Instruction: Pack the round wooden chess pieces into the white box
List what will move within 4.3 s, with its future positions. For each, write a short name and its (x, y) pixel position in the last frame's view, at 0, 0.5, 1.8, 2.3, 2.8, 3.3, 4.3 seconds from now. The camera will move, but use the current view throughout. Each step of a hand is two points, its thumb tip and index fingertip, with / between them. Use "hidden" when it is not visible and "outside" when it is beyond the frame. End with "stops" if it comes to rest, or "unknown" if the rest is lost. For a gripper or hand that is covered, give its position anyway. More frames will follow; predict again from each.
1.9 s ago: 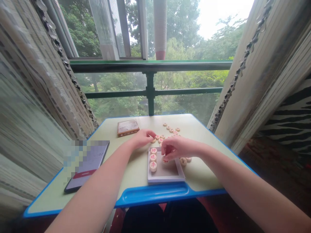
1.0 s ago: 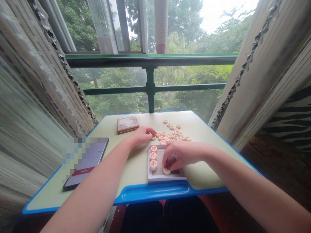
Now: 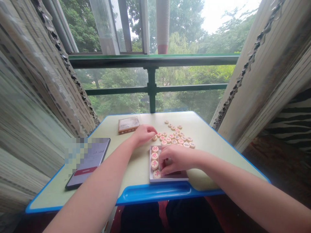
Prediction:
left hand: (153, 134)/(157, 135) (153, 135)/(157, 136) (153, 135)/(156, 136) (153, 135)/(156, 137) (154, 138)/(158, 133) (159, 135)/(159, 134) (159, 138)/(160, 136)
right hand: (162, 175)/(165, 171) (160, 174)/(163, 171) (156, 166)/(154, 166) (163, 142)/(161, 143) (174, 130)/(170, 131) (173, 134)/(171, 134) (185, 131)/(181, 129)

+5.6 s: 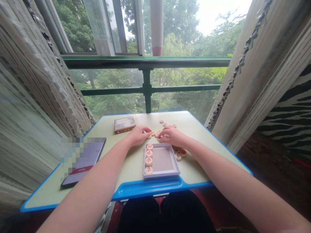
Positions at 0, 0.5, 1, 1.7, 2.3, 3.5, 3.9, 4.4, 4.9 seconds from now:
round wooden chess piece with red character: (160, 138) (161, 138) (160, 154) (155, 161) (149, 169) stops
right hand: (160, 140)/(158, 138) (161, 138)/(161, 136) (161, 158)/(160, 157) (158, 165)/(156, 160) (153, 172)/(149, 167) (156, 149)/(151, 149) (164, 142)/(152, 142) (165, 144)/(152, 146) (163, 144)/(153, 147)

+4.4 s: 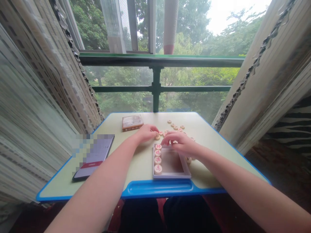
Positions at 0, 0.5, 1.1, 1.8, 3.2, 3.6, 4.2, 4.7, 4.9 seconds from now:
right hand: (176, 145)/(162, 146) (172, 145)/(163, 147) (171, 145)/(163, 149) (169, 143)/(164, 146) (178, 122)/(182, 132) (181, 125)/(184, 132) (181, 138)/(184, 140) (184, 141)/(187, 142) (183, 140)/(188, 142)

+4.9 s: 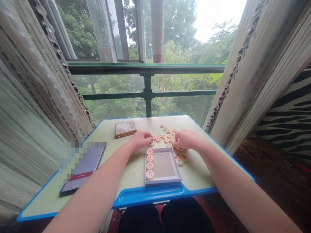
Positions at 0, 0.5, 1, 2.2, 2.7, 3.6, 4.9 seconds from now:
round wooden chess piece with red character: (174, 143) (171, 141) (160, 157) (155, 153) (155, 151) stops
right hand: (174, 144)/(179, 146) (171, 142)/(171, 141) (161, 157)/(161, 153) (156, 154)/(160, 151) (157, 152)/(157, 150) (158, 149)/(155, 148) (167, 136)/(167, 138)

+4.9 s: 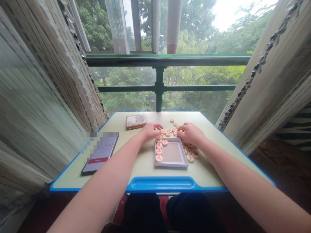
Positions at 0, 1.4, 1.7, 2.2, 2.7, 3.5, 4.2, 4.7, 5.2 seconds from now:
round wooden chess piece with red character: hidden (175, 134) (175, 134) (175, 129) (170, 131) (171, 154) stops
round wooden chess piece with red character: hidden (162, 134) (157, 132) (161, 128) (166, 127) (169, 132) (167, 138) (166, 140) (165, 141)
left hand: (160, 132)/(163, 130) (160, 131)/(163, 132) (159, 130)/(158, 131) (164, 129)/(162, 125) (168, 129)/(168, 125) (168, 132)/(167, 127) (166, 125)/(165, 125) (164, 124)/(163, 125) (164, 126)/(163, 126)
right hand: (178, 131)/(178, 132) (175, 132)/(175, 132) (175, 132)/(175, 133) (175, 127)/(177, 128) (170, 133)/(168, 131) (171, 134)/(170, 131) (170, 140)/(168, 137) (168, 143)/(166, 140) (168, 143)/(166, 140)

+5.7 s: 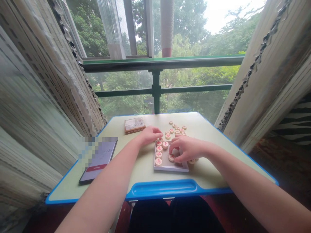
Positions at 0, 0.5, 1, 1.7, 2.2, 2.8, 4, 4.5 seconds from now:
round wooden chess piece with red character: (172, 158) (172, 155) (171, 157) (170, 155) (169, 155) (168, 155) (167, 152) (167, 153)
right hand: (175, 160)/(172, 156) (173, 158)/(173, 153) (178, 158)/(172, 155) (174, 158)/(174, 154) (172, 158)/(175, 154) (172, 158)/(174, 154) (170, 154)/(174, 153) (172, 143)/(173, 145)

